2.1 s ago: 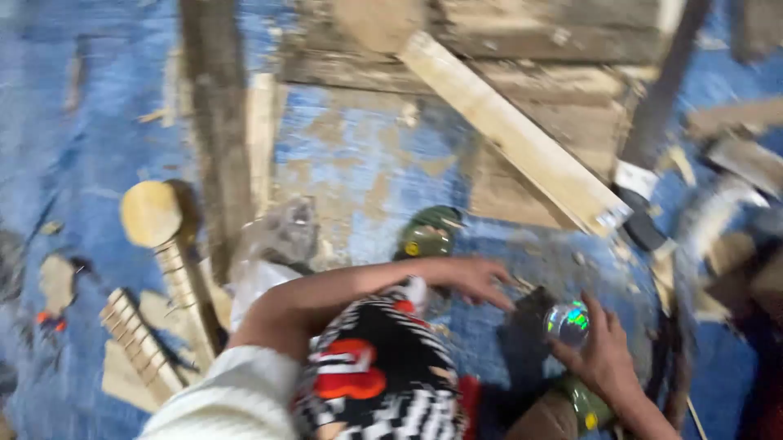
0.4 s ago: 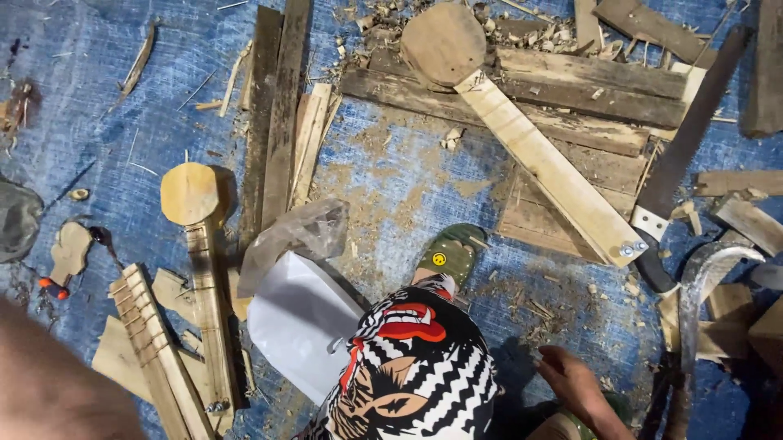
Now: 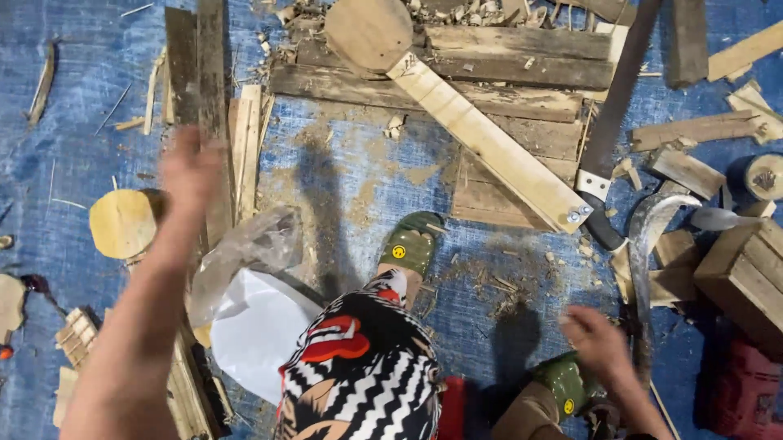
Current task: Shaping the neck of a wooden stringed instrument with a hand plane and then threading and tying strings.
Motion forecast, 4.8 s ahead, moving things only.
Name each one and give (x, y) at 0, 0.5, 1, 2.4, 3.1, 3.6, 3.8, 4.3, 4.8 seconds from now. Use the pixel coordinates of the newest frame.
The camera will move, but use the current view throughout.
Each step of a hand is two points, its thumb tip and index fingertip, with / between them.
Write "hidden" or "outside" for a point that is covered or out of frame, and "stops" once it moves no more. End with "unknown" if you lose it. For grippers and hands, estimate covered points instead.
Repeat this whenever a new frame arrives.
wooden stringed instrument with pale rounded head and two bolts: (455, 117) (455, 117) (455, 117) (455, 117) (467, 130) (463, 192) (436, 238) (465, 247) (478, 240)
left hand: (211, 153)/(195, 131) (427, 108)/(428, 112) (457, 143)/(458, 139) (456, 133)/(450, 144) (459, 125)/(456, 131) (445, 185)/(443, 191) (430, 226)/(426, 230) (464, 244)/(457, 251) (475, 242)/(460, 247)
right hand: (569, 328)/(573, 313) (674, 403)/(684, 421) (669, 368)/(696, 369) (646, 310)/(656, 294) (618, 360)/(627, 347) (709, 307)/(705, 276) (604, 312)/(606, 278) (526, 307)/(535, 283) (540, 298)/(550, 281)

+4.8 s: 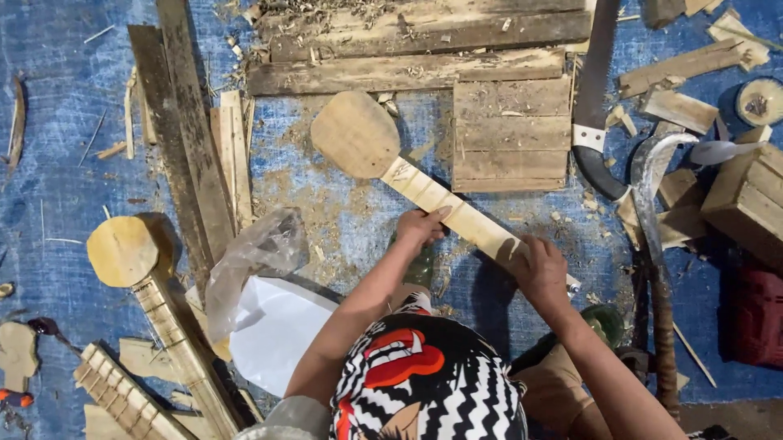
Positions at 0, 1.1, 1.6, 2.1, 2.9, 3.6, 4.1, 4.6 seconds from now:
wooden stringed instrument with pale rounded head and two bolts: (445, 208) (430, 190) stops
dark claw hammer: (636, 373) (636, 373) (636, 373) (636, 373) (636, 373) (636, 373) (636, 373) (627, 357)
left hand: (444, 210)/(430, 218) (393, 174)/(390, 170) (390, 174)/(388, 170) (387, 173)/(385, 169) (387, 172)/(385, 168) (384, 173)/(383, 169) (387, 171)/(385, 170) (385, 177)/(383, 171)
right hand: (515, 253)/(521, 234) (525, 245)/(531, 229) (532, 249)/(538, 232) (617, 235)/(624, 230) (687, 275)/(695, 274) outside (664, 367)/(668, 378) (624, 367)/(659, 309)

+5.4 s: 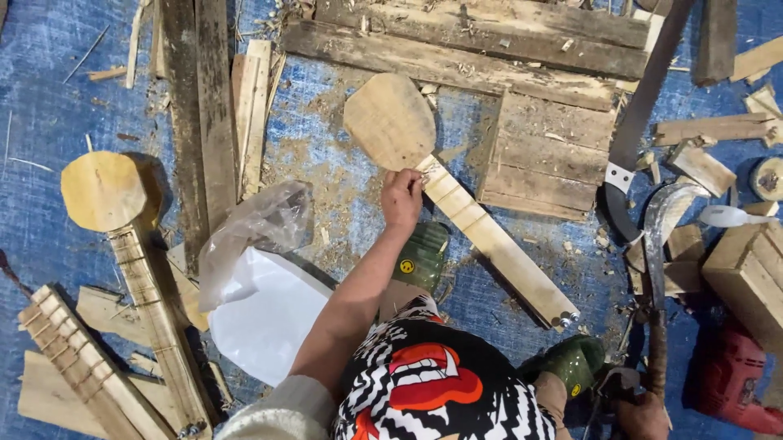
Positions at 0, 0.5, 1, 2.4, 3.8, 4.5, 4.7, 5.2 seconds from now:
dark claw hammer: (621, 391) (646, 312) (464, 215) (449, 186) (446, 188) (446, 184) stops
right hand: (618, 403)/(632, 401) (643, 315)/(653, 306) (466, 234)/(470, 208) (458, 203)/(460, 181) (457, 205)/(457, 186) (457, 202)/(457, 184) (458, 202)/(451, 195) (460, 200)/(452, 199)

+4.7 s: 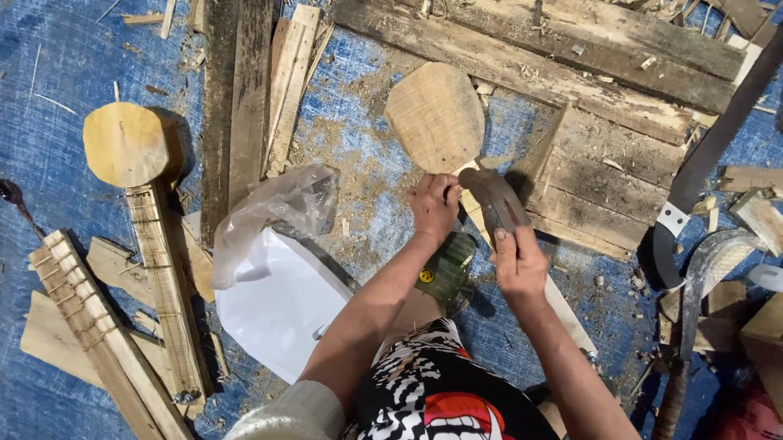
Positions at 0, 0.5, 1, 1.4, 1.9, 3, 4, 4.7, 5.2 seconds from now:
wooden stringed instrument with pale rounded head and two bolts: (482, 220) (482, 220) (482, 220) (482, 220) (482, 220) (482, 220) (482, 220) (482, 220) (501, 240)
dark claw hammer: (502, 214) (499, 212) (496, 212) (493, 212) (490, 217) (480, 214) (678, 392) (692, 422) (692, 422)
left hand: (460, 186)/(456, 186) (456, 189)/(453, 187) (456, 188)/(453, 189) (456, 187)/(453, 186) (456, 191)/(452, 191) (451, 187)/(449, 190) (447, 253)/(446, 245) (496, 289)/(498, 284) (461, 278)/(460, 267)
right hand: (498, 228)/(492, 218) (501, 227)/(492, 223) (502, 224)/(505, 203) (499, 223)/(503, 204) (493, 225)/(493, 206) (491, 226)/(492, 209) (669, 398)/(686, 413) (617, 361)/(622, 353) (559, 348)/(592, 329)

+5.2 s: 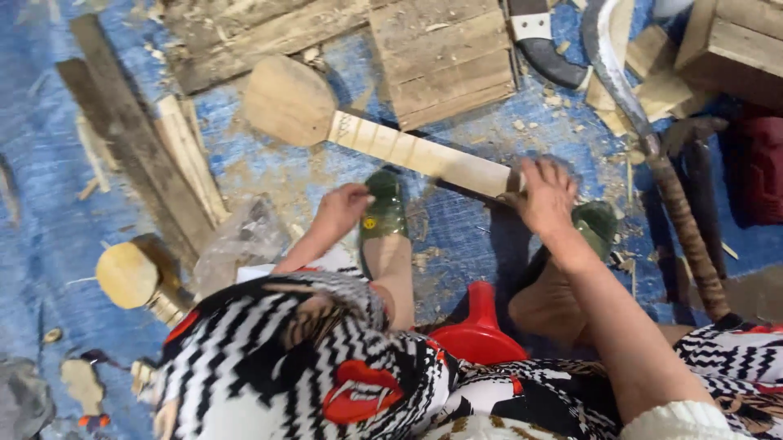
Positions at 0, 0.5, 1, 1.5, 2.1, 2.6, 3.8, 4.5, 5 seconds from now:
wooden stringed instrument with pale rounded head and two bolts: (401, 149) (401, 156) (393, 157) (371, 116) (350, 69) (349, 59) (343, 38) (334, 43) (336, 42)
left hand: (369, 201)/(369, 193) (361, 154)/(363, 161) (355, 150)/(351, 160) (325, 121)/(322, 132) (307, 88)/(307, 101) (306, 79)/(307, 67) (417, 48)/(421, 34) (417, 47)/(419, 32) (431, 51)/(428, 48)
right hand: (506, 198)/(519, 160) (473, 208)/(478, 165) (468, 208)/(471, 167) (460, 151)/(453, 100) (439, 85)/(419, 27) (490, 1)/outside outside/(511, 4) (535, 36)/(526, 32) (528, 50)/(524, 47)

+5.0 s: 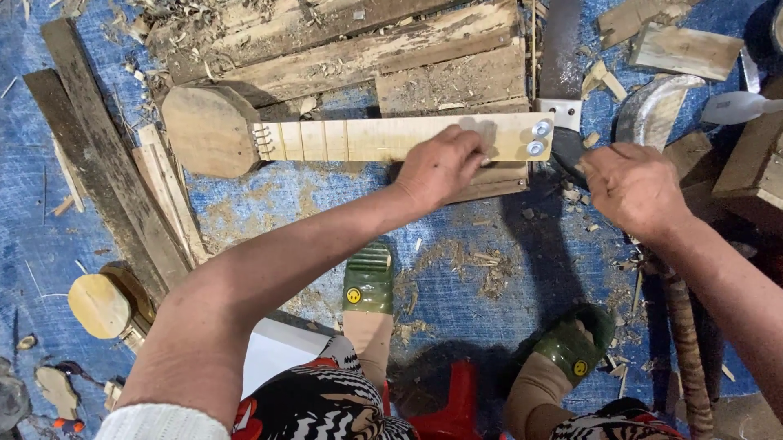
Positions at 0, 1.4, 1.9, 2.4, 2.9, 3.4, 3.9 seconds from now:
left hand: (478, 156)/(476, 150) (512, 168)/(525, 145) (517, 170)/(524, 159) (519, 186)/(523, 184) (488, 159)/(486, 145) (477, 148)/(472, 138) (476, 150)/(475, 141)
right hand: (596, 168)/(591, 161) (528, 160)/(519, 154) (527, 162)/(519, 147) (538, 191)/(527, 171) (534, 184)/(531, 177) (530, 178)/(535, 179) (526, 176)/(531, 177)

